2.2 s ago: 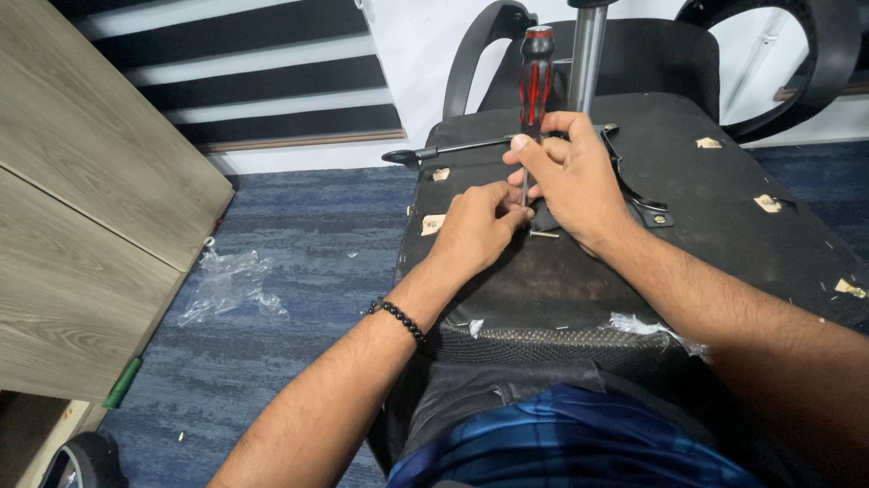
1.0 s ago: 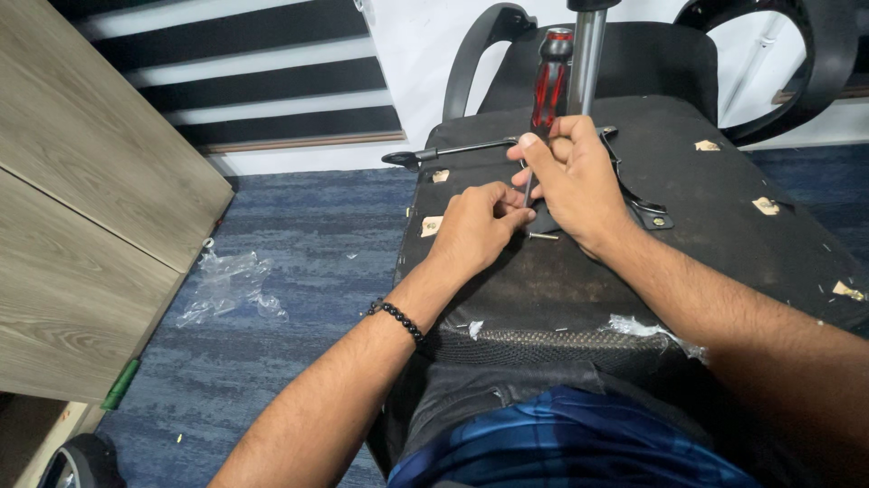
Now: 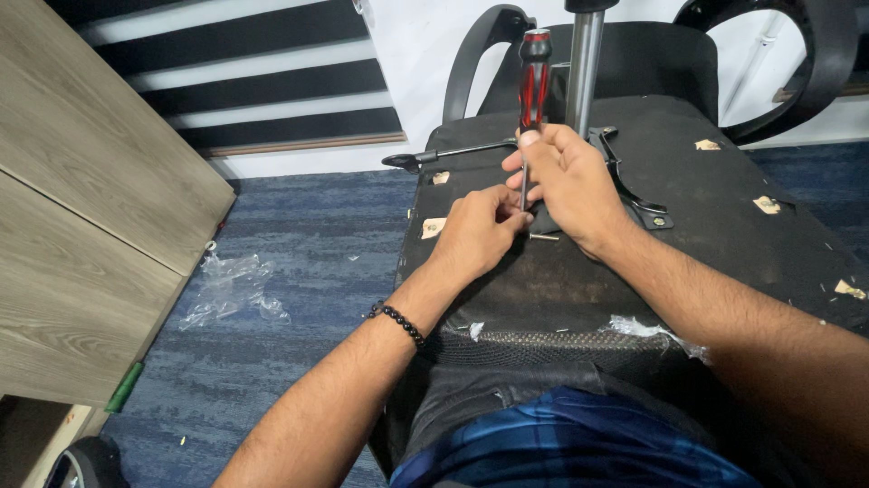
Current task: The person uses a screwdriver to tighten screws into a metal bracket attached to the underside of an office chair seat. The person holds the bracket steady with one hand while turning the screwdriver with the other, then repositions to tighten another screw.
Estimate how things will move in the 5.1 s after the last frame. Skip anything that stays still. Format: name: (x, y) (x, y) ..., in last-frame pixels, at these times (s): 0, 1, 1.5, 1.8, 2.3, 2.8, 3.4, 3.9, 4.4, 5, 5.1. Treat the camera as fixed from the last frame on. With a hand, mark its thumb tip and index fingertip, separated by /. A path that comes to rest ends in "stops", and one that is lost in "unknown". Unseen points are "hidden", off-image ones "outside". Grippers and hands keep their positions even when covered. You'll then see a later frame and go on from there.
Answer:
right hand: (528, 138)/(519, 141) (531, 140)/(520, 137) (517, 152)/(533, 139) (527, 140)/(514, 137) (528, 145)/(529, 142) (518, 159)/(537, 143) (515, 164)/(534, 156) (515, 165)/(517, 176) (511, 176)/(518, 170) (513, 175)/(515, 188) (520, 170)/(511, 178)

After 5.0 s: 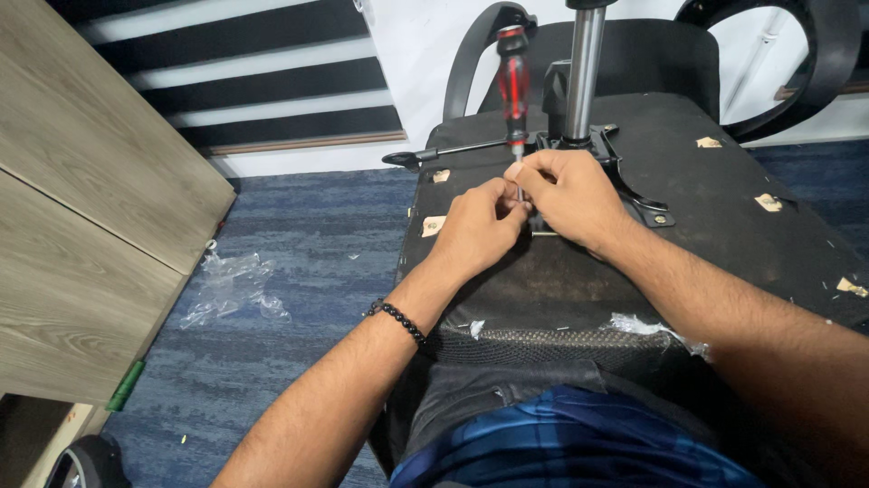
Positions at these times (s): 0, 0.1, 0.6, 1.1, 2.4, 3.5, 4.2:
right hand: (513, 173)/(515, 187) (521, 168)/(511, 176) (507, 180)/(507, 178) (510, 175)/(514, 186) (511, 171)/(512, 184) (517, 171)/(520, 165) (521, 163)/(513, 171)

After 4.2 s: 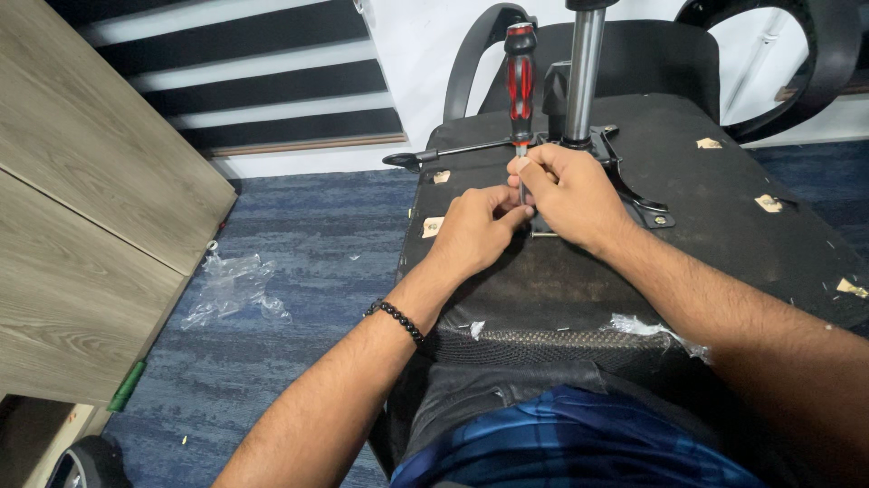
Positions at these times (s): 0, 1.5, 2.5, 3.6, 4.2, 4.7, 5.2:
left hand: (528, 210)/(524, 207) (530, 219)/(516, 219) (530, 217)/(520, 210) (527, 224)/(515, 218) stops
right hand: (520, 164)/(513, 172) (518, 163)/(511, 176) (517, 164)/(509, 175) (510, 174)/(527, 189) (513, 174)/(519, 191) (518, 170)/(515, 183) (513, 171)/(517, 177)

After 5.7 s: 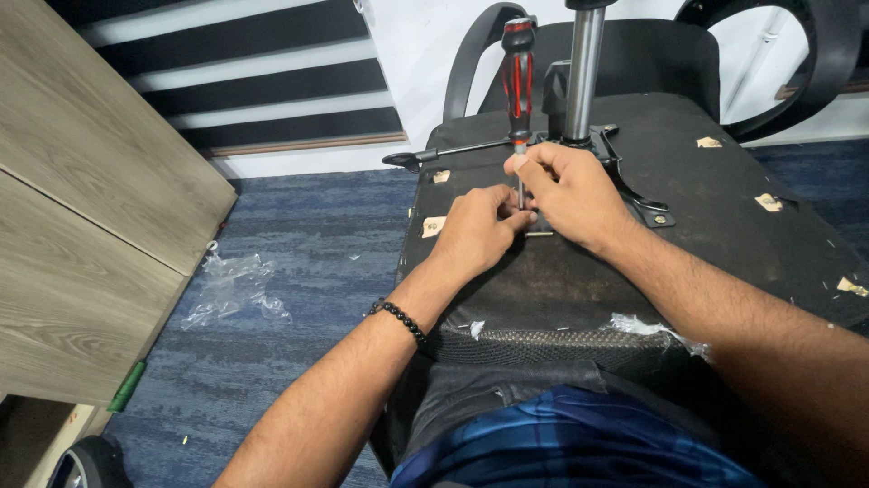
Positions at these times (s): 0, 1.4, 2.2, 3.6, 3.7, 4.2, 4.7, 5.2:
red and black screwdriver: (519, 114) (497, 126) (505, 119) (512, 116) (509, 116) (528, 113) stops
right hand: (517, 162)/(509, 170) (503, 184)/(511, 190) (512, 177)/(517, 181) (513, 174)/(517, 167) (513, 175)/(517, 173) (513, 167)/(524, 182) (514, 174)/(522, 192) (509, 173)/(524, 191)

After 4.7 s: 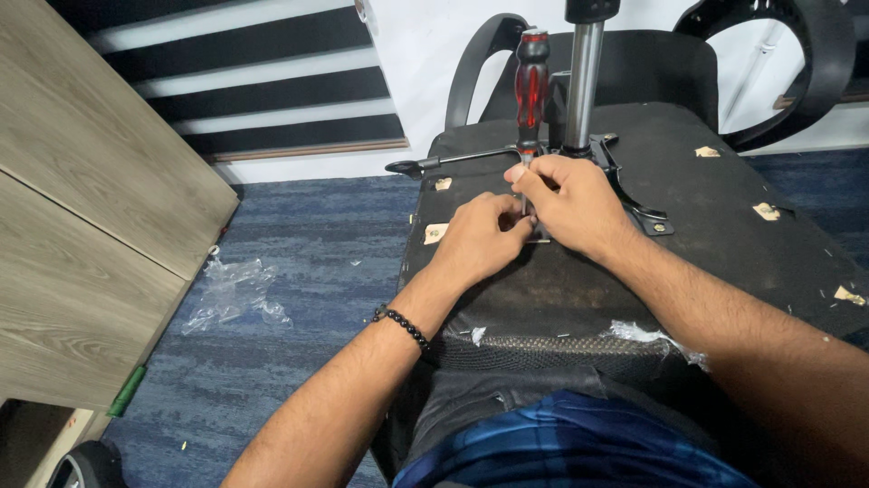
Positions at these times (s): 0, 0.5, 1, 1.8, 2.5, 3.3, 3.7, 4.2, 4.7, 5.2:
right hand: (515, 179)/(523, 197) (510, 178)/(525, 196) (519, 165)/(508, 172) (518, 173)/(532, 187) (516, 179)/(529, 177) (518, 174)/(520, 183) (512, 174)/(518, 189) (511, 178)/(513, 182) (508, 178)/(516, 190) (514, 169)/(527, 190)

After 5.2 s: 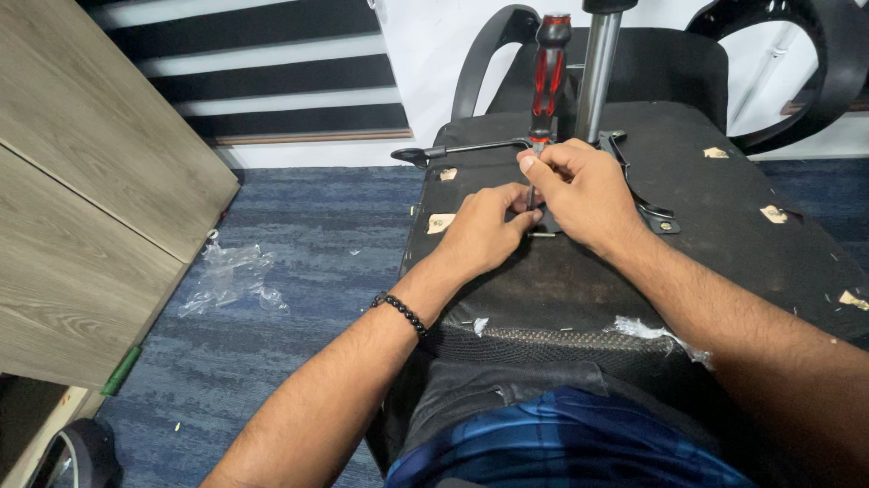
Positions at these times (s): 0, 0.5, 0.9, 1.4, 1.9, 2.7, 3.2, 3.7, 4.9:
left hand: (538, 215)/(534, 202) (550, 218)/(516, 214) (538, 217)/(529, 215) (544, 221)/(515, 223) (538, 219)/(524, 218) (538, 216)/(526, 217) (538, 225)/(521, 223) (532, 219)/(525, 220) (548, 221)/(511, 213)
right hand: (525, 162)/(537, 185) (528, 168)/(531, 160) (527, 165)/(530, 177) (520, 174)/(534, 189) (526, 171)/(544, 167) (523, 166)/(526, 171) (529, 159)/(533, 178) (533, 161)/(526, 159) (524, 166)/(520, 168)

